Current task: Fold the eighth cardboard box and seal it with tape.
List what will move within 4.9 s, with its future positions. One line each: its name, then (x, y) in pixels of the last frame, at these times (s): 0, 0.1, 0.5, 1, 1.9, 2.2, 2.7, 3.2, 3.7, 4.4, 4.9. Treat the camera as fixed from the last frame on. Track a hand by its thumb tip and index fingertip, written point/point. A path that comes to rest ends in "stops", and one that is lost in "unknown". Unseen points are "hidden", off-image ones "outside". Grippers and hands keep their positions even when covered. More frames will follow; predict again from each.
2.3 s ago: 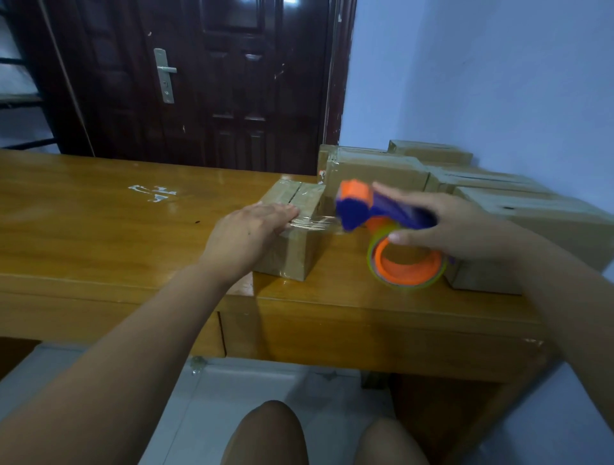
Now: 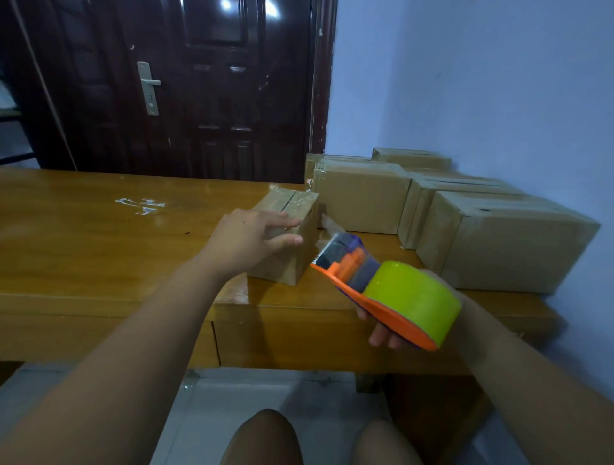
small cardboard box: (286, 237) (287, 237) (288, 236) (282, 235) (272, 229) (266, 239) stops
orange and blue tape dispenser with yellow-green roll: hidden hidden (393, 264) (384, 270) stops
left hand: (305, 236)/(301, 217) (303, 235)/(301, 216) (284, 244)/(302, 214) (277, 228)/(302, 203) (280, 220)/(290, 204) (287, 233)/(292, 208) (241, 235)/(251, 213) (248, 235)/(252, 216) (250, 232)/(251, 213) (259, 231)/(255, 215) (259, 241)/(254, 217)

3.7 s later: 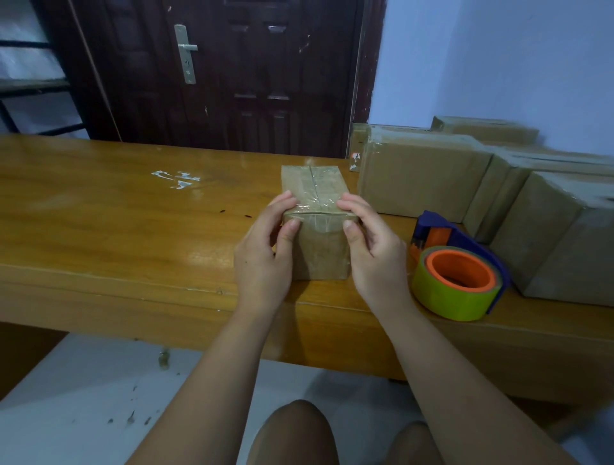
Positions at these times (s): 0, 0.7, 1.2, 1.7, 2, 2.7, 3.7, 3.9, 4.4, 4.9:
small cardboard box: (318, 222) (320, 226) (321, 227) (323, 226) (322, 228) (354, 241) (466, 226) (473, 220) (469, 207) (453, 208)
orange and blue tape dispenser with yellow-green roll: (457, 271) (457, 271) (457, 271) (457, 271) (457, 271) (484, 275) outside outside (563, 302) (352, 227)
left hand: (293, 217)/(295, 194) (305, 217)/(301, 196) (304, 228)/(299, 199) (300, 224)/(301, 198) (304, 232)/(300, 200) (333, 231)/(311, 173) (410, 208)/(433, 177) (409, 204)/(437, 171) (386, 225)/(394, 165) (270, 218)/(255, 199)
right hand: (348, 221)/(338, 200) (340, 217)/(340, 198) (341, 225)/(340, 201) (343, 221)/(336, 192) (438, 227)/(431, 175) (475, 279)/(471, 285) (583, 279)/(578, 267) (575, 291)/(596, 292) (530, 291)/(518, 293) (354, 232)/(342, 237)

